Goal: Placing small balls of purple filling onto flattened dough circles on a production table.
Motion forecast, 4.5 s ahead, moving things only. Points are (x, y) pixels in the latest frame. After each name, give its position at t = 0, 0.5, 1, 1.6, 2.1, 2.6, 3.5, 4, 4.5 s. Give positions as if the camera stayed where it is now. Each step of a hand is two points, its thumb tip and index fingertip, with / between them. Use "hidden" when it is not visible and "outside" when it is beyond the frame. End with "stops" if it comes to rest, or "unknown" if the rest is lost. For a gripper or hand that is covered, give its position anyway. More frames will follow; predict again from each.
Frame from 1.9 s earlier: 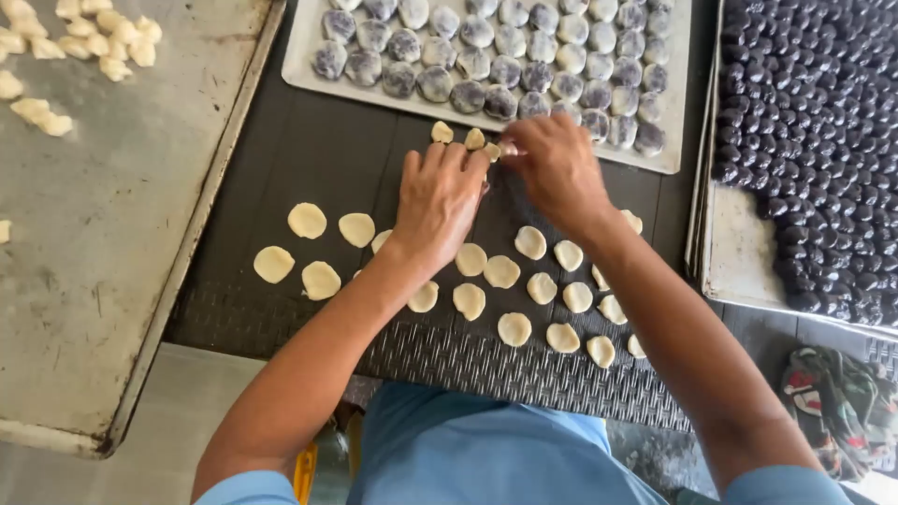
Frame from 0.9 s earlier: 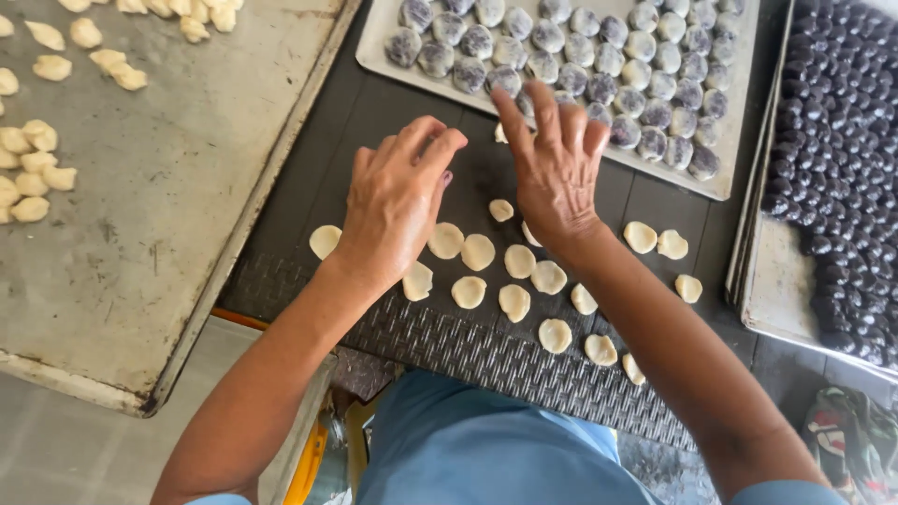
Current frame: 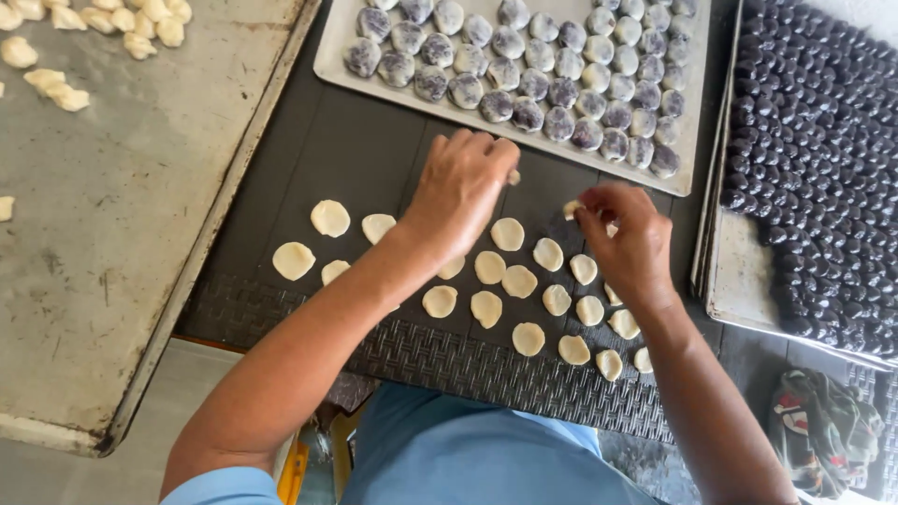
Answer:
small pale dough piece: (514, 177) (535, 209) stops
left hand: (504, 175)/(503, 178) (492, 161)/(512, 135) (474, 169)/(499, 162) (447, 155)/(470, 110) (688, 266)/(735, 256) (809, 350)/(877, 329) (827, 339)/(875, 322) (777, 320)/(810, 310) (802, 331)/(838, 329)
right hand: (574, 213)/(578, 197) (592, 153)/(563, 109) (571, 137)/(538, 72) (475, 119)/(460, 73) (832, 329)/(825, 311) (880, 396)/(892, 383) (865, 359)/(883, 343) (825, 350)/(863, 344) (843, 388)/(866, 358)

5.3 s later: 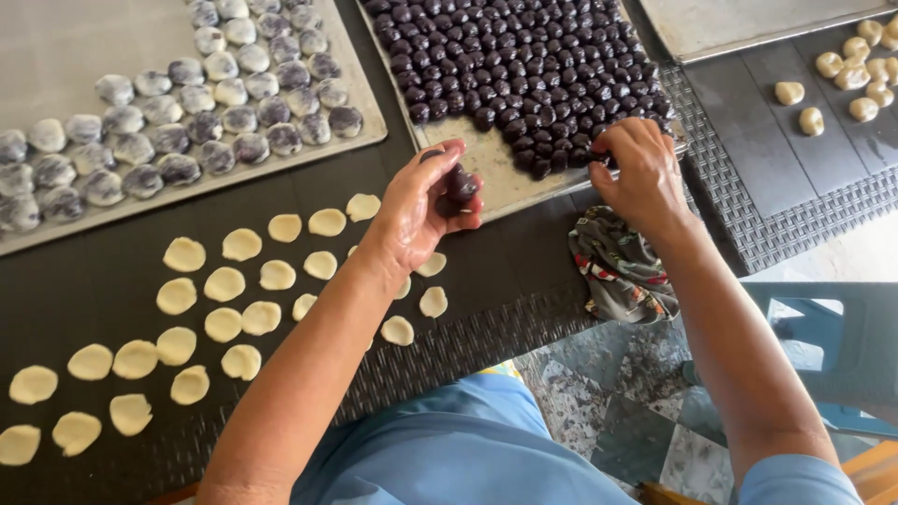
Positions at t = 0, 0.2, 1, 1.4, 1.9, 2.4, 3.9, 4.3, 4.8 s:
handful of purple filling balls: (457, 188) (407, 213) (277, 250) (210, 269) stops
left hand: (454, 149)/(458, 148) (395, 161)/(422, 174) (256, 244)/(296, 216) (538, 175)/(568, 156) (537, 166)/(536, 154) (504, 166)/(511, 150) (238, 238)/(258, 211) (529, 154)/(547, 137) (595, 146)/(614, 129)
right hand: (593, 168)/(600, 151) (566, 180)/(586, 151) (356, 243)/(342, 218) (608, 162)/(590, 137) (600, 168)/(596, 150) (561, 172)/(578, 143) (291, 279)/(272, 202) (607, 150)/(611, 117) (644, 175)/(646, 148)

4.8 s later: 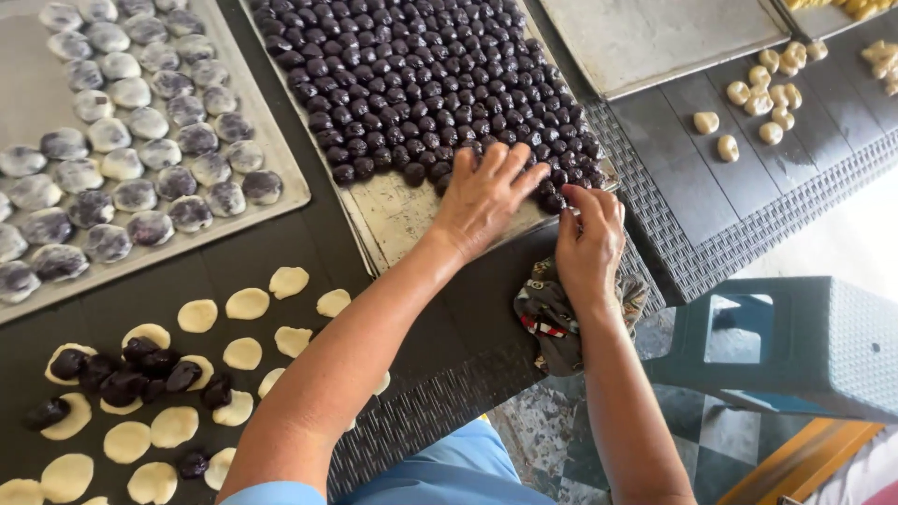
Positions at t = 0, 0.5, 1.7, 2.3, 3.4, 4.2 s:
handful of purple filling balls: hidden hidden hidden (553, 199) (485, 206) (468, 217)
left hand: (519, 187)/(534, 171) (524, 190)/(541, 185) (472, 118)/(487, 131) (461, 171)/(467, 178) (440, 213)/(444, 190) (445, 208)/(439, 201)
right hand: (568, 214)/(567, 189) (558, 227)/(557, 190) (554, 193)/(540, 178) (546, 176)/(546, 175) (513, 205)/(503, 184) (457, 248)/(457, 200)

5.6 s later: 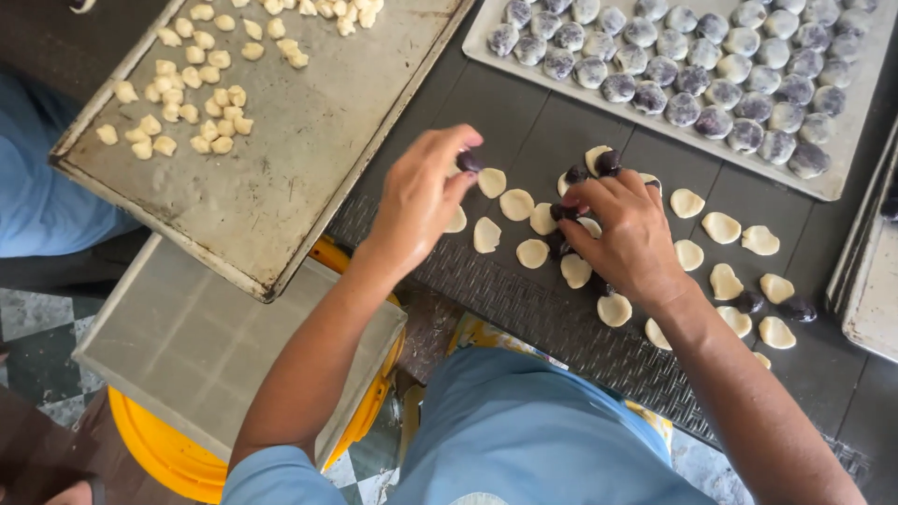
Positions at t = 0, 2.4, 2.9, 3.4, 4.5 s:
purple filling ball: (469, 163) (446, 160) stops
purple filling ball: hidden hidden (359, 216) hidden (412, 186)
left hand: (471, 179)/(478, 148) (502, 316)/(506, 287) (367, 227)/(354, 203) (421, 179)/(420, 150) (508, 196)/(512, 177)

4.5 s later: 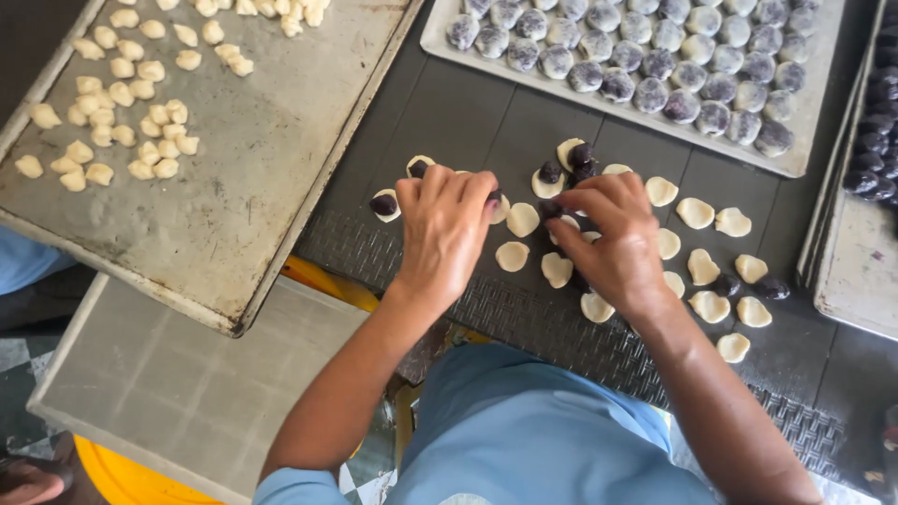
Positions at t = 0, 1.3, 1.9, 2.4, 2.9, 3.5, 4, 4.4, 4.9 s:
purple filling ball: hidden (645, 165) (499, 242) hidden hidden (473, 240) stops
left hand: (488, 205)/(491, 189) (585, 165)/(608, 162) (438, 226)/(449, 193) (560, 211)/(573, 200) (614, 186)/(613, 180) (486, 146)/(483, 160) (581, 237)/(595, 234) (579, 247)/(593, 239) (531, 261)/(543, 244)
right hand: (551, 219)/(558, 201) (657, 175)/(660, 159) (508, 252)/(503, 240) (625, 206)/(648, 193) (671, 196)/(683, 187) (638, 204)/(650, 187) (621, 237)/(627, 230) (623, 253)/(631, 232) (626, 261)/(628, 236)

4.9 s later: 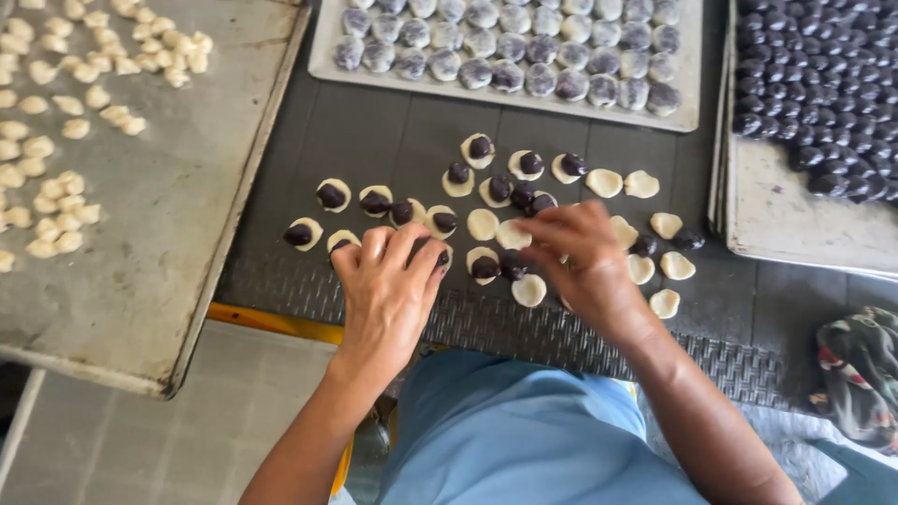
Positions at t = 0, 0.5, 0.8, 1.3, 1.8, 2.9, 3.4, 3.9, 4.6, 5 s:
purple filling ball: (688, 240) (688, 240) (688, 240) (688, 240) (688, 240) hidden (686, 234) (701, 223) hidden hidden
left hand: (437, 267)/(440, 249) (530, 205)/(543, 195) (525, 196)/(549, 180) (489, 200)/(503, 191) (507, 271)/(521, 246) (592, 162)/(607, 153) (523, 221)/(544, 205) (440, 273)/(451, 260) (568, 246)/(588, 239) (797, 208)/(839, 198)
right hand: (524, 249)/(519, 225) (552, 215)/(558, 200) (558, 212)/(565, 200) (578, 211)/(582, 200) (563, 229)/(570, 220) (650, 209)/(661, 197) (697, 226)/(692, 205) (697, 230)/(702, 212) (551, 283)/(546, 278) outside

